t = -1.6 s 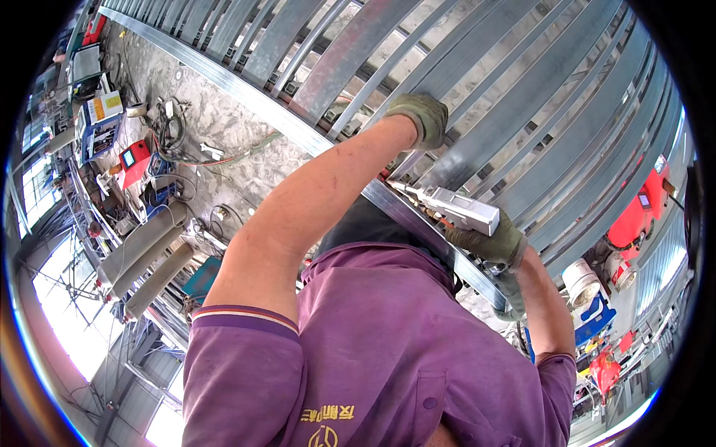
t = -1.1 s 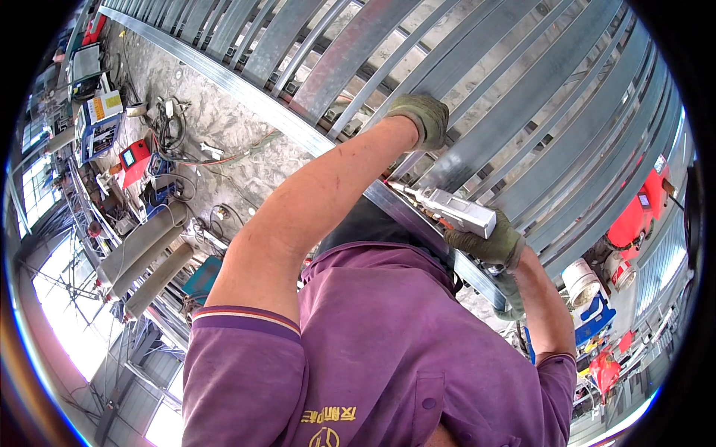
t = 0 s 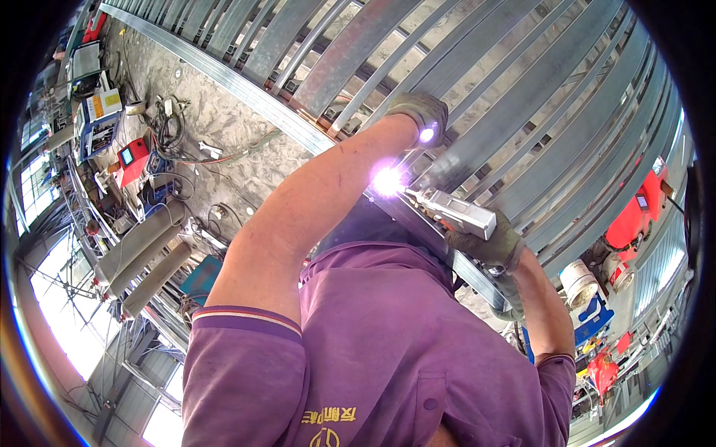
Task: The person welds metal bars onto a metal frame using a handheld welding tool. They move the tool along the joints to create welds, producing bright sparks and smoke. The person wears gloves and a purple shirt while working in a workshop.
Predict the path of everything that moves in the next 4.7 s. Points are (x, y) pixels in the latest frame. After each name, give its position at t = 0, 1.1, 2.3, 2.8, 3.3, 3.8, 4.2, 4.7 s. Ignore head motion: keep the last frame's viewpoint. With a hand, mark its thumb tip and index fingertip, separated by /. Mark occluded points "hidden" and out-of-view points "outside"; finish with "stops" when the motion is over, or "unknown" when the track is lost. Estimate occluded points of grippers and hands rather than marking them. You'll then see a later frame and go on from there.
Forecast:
silver handheld welding gun: (459, 212) (468, 212) (455, 215) (456, 217) (459, 219) (459, 229) (458, 221) (476, 221)
left hand: (434, 133)/(428, 125) (437, 135)/(428, 125) (443, 141)/(429, 127) (439, 135)/(429, 125) (438, 135)/(427, 126) (439, 135)/(430, 127) (437, 132)/(429, 125) (395, 98)/(384, 87)
right hand: (450, 241)/(450, 219) (456, 243)/(456, 218) (446, 241)/(447, 224) (448, 243)/(449, 225) (450, 245)/(452, 227) (449, 255)/(454, 233) (449, 250)/(453, 231) (461, 248)/(464, 227)

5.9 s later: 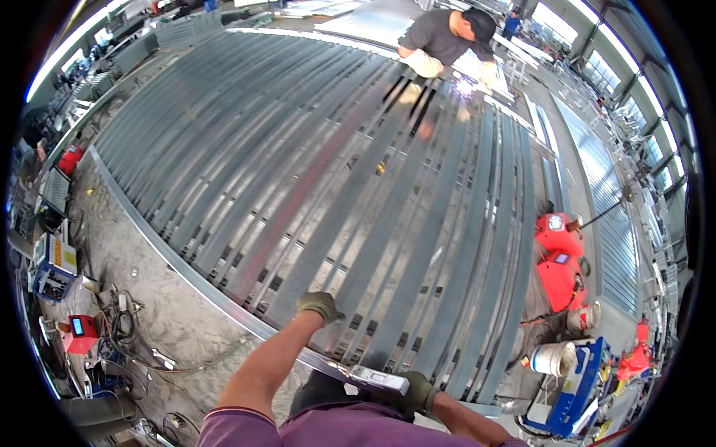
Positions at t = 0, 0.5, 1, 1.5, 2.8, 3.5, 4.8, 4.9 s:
silver handheld welding gun: (378, 380) (361, 386) (375, 391) (406, 377) (403, 361) (400, 366) stops
right hand: (379, 399)/(381, 384) (360, 407)/(362, 394) (375, 409)/(375, 397) (399, 398)/(399, 382) (402, 382)/(399, 370) stops

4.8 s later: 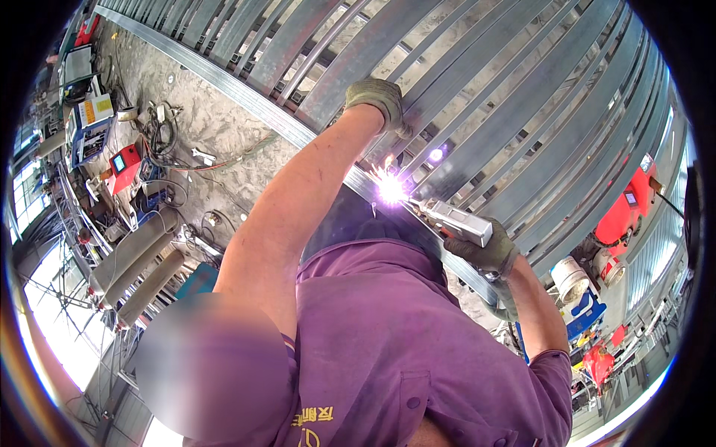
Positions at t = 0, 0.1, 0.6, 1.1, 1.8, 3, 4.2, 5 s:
silver handheld welding gun: (459, 222) (459, 223) (469, 213) (431, 185) (408, 177) (419, 184) (426, 188) (428, 191)
right hand: (448, 248)/(449, 227) (448, 249)/(450, 227) (451, 240)/(453, 216) (416, 214)/(416, 191) (400, 207)/(399, 179) (411, 214)/(413, 193) (418, 218)/(419, 194) (417, 216)/(413, 195)

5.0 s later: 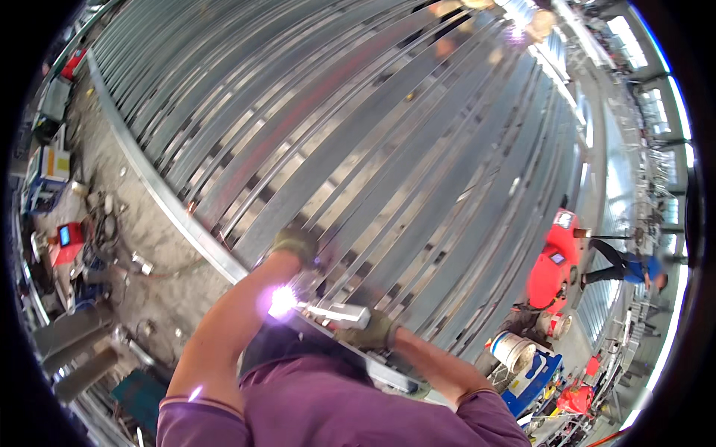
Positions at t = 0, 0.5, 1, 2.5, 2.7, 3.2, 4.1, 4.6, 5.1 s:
silver handheld welding gun: (342, 314) (348, 315) (345, 317) (358, 320) (361, 321) (373, 321) (342, 307) (338, 309) (350, 313)
left hand: (323, 270)/(308, 250) (322, 271)/(309, 249) (321, 272)/(305, 252) (321, 269)/(307, 249) (321, 269)/(306, 248) (324, 270)/(310, 248) (221, 251)/(197, 222) stops
right hand: (335, 335)/(330, 318) (344, 338)/(339, 319) (338, 338)/(335, 320) (351, 344)/(348, 325) (353, 346)/(351, 327) (363, 347)/(362, 328) (334, 333)/(331, 313) (333, 334)/(331, 315) (341, 340)/(339, 315)

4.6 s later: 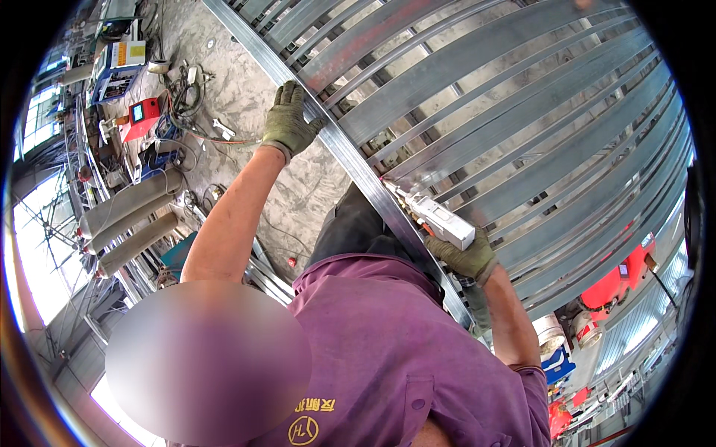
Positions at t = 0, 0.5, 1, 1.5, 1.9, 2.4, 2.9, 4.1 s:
silver handheld welding gun: (441, 220) (452, 230) (460, 236) (455, 212) (438, 202) (433, 201) (433, 202) (437, 206)
left hand: (322, 122)/(298, 85) (323, 121)/(298, 86) (397, 115)/(381, 104) (414, 125)/(414, 124) stops
right hand: (427, 247)/(430, 224) (433, 256)/(439, 227) (439, 259)/(446, 236) (433, 238)/(441, 211) (417, 227)/(422, 201) (416, 226)/(420, 202) (416, 227)/(418, 203) (420, 232)/(425, 209)

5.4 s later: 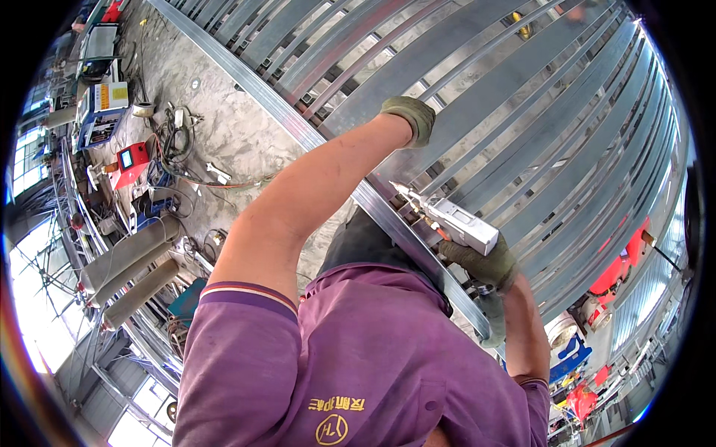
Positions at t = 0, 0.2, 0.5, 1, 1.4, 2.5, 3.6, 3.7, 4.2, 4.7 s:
silver handheld welding gun: (461, 223) (447, 214) (438, 208) (437, 210) (435, 212) (439, 214) (443, 218) stops
right hand: (444, 251)/(446, 225) (431, 241)/(433, 214) (423, 236)/(425, 214) (421, 237)/(422, 215) (421, 238)/(421, 218) (427, 242)/(427, 220) (432, 246)/(431, 223) (432, 246)/(431, 225) stops

